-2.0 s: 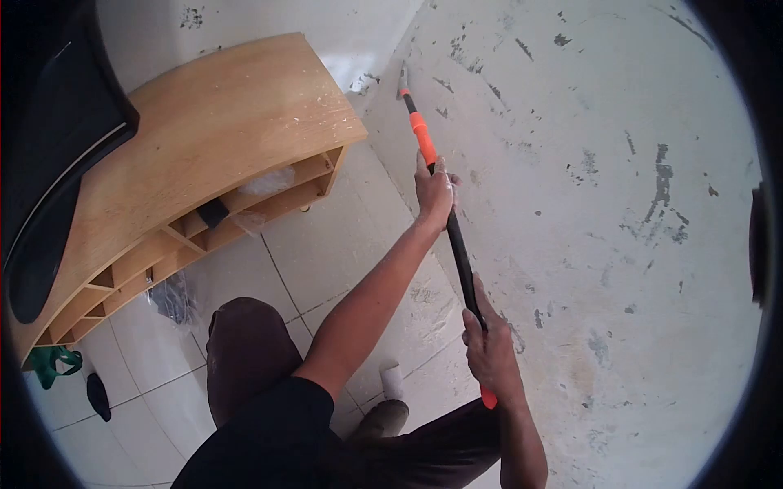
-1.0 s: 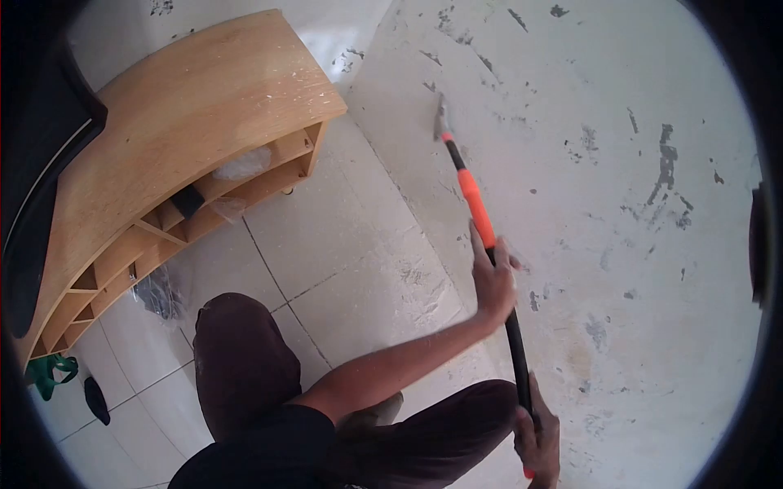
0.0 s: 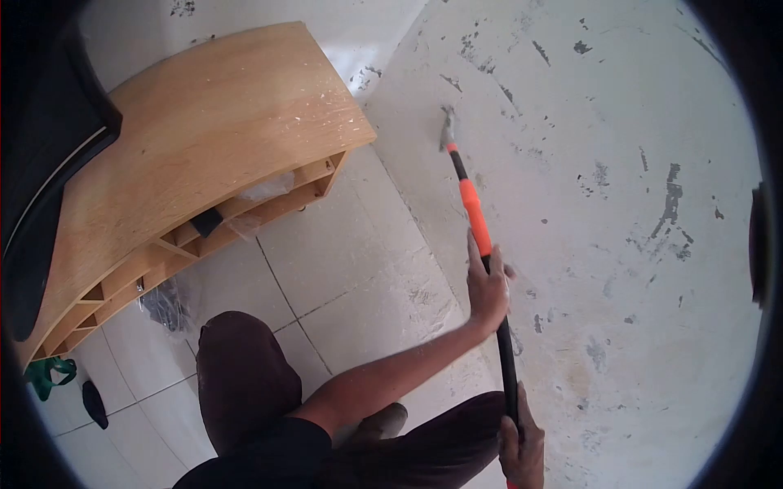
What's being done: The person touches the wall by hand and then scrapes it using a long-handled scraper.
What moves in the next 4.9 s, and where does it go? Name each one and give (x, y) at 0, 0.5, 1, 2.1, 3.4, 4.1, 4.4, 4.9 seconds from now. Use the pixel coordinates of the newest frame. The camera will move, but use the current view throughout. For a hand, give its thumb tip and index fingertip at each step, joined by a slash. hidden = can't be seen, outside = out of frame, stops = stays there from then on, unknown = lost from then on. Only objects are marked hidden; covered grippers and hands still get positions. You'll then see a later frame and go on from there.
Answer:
orange and black long-handled scraper: (493, 279) (441, 225) (537, 330) (522, 320) (579, 364) (545, 208) (598, 322) (592, 370)
left hand: (496, 246)/(474, 227) (442, 183)/(422, 171) (541, 293)/(511, 274) (522, 289)/(493, 273) (600, 357)/(571, 302) (547, 171)/(513, 114) (608, 301)/(588, 232) (613, 367)/(609, 307)
right hand: (509, 417)/(527, 381) (468, 340)/(478, 305) (550, 453)/(560, 424) (550, 437)/(558, 409) outside/(547, 467) (535, 385)/(550, 340) (542, 465)/(553, 434) (519, 470)/(513, 461)

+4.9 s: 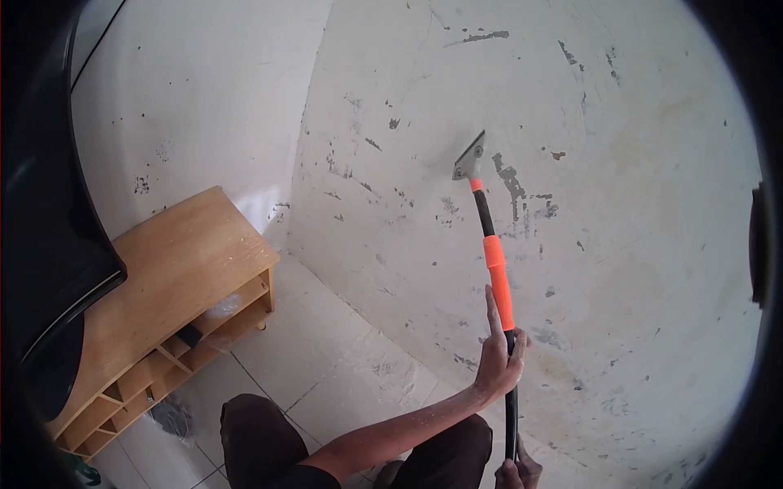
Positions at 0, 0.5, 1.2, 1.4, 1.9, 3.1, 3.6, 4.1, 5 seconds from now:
orange and black long-handled scraper: (510, 346) (461, 229) (480, 275) (470, 261) (387, 150) (398, 129) (480, 220) (387, 98) (395, 150)
left hand: (524, 333)/(482, 292) (458, 209)/(417, 161) (491, 243)/(431, 208) (481, 261)/(443, 231) (376, 111)/(368, 103) (393, 86)/(390, 82) (490, 201)/(454, 168) (385, 61)/(384, 59) (387, 113)/(383, 105)
right hand: (509, 460)/(501, 456) (499, 366)/(494, 339) (524, 444)/(504, 441) (515, 431)/(494, 453) (453, 292)/(432, 257) (467, 291)/(440, 247) (525, 406)/(507, 412) (450, 240)/(427, 209) (457, 295)/(438, 264)

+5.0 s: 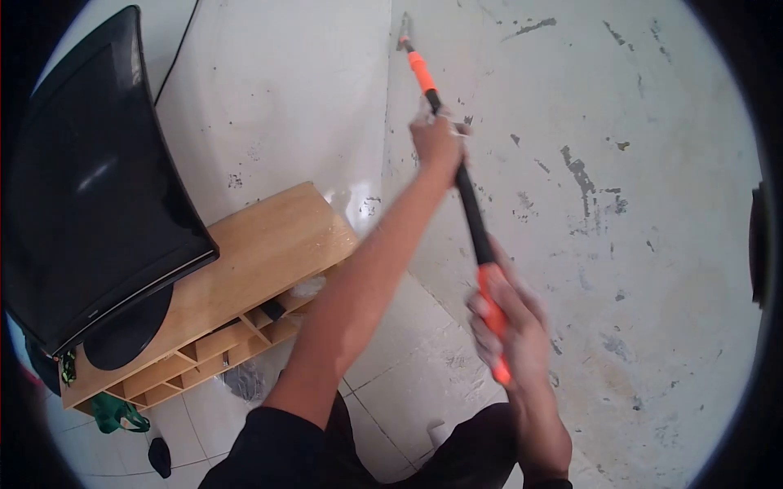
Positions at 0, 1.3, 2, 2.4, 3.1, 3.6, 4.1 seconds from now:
orange and black long-handled scraper: (453, 147) (455, 92) (500, 119) (518, 129) (459, 64) (526, 182) (534, 120)
left hand: (448, 112)/(445, 104) (454, 54)/(452, 56) (508, 95)/(483, 73) (514, 93)/(496, 78) (455, 34)/(454, 34) (537, 164)/(509, 131) (540, 96)/(516, 74)
right hand: (500, 282)/(492, 253) (503, 249)/(493, 208) (535, 318)/(531, 276) (557, 336)/(547, 284) (514, 200)/(502, 168) (530, 387)/(533, 343) (560, 325)/(558, 279)

